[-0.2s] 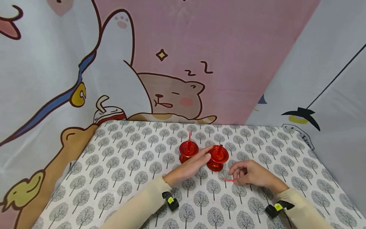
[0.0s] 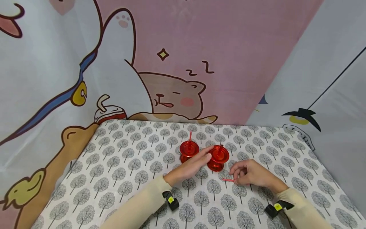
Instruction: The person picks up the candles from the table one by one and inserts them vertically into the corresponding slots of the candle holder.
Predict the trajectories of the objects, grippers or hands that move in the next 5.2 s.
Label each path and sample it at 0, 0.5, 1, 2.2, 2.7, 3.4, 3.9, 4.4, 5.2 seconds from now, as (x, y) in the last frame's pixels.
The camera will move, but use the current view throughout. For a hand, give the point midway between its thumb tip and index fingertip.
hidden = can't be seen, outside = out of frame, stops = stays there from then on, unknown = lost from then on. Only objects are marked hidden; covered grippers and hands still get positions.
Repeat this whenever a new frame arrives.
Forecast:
thin red candle: (230, 180) (230, 176) (232, 175) (235, 168) (235, 154) (229, 139) (227, 137) (225, 138) (223, 142)
right hand: (237, 180) (240, 177) (238, 178) (241, 168) (242, 158) (234, 142) (232, 139) (229, 141) (228, 145)

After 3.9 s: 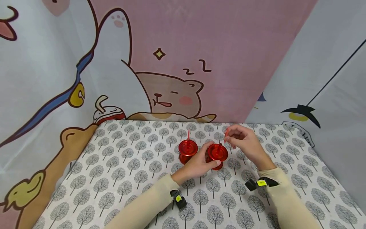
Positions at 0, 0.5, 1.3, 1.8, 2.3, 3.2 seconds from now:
thin red candle: (225, 135) (223, 137) (221, 140) stops
right hand: (230, 137) (228, 140) (226, 143) (226, 144) (226, 146) (224, 148)

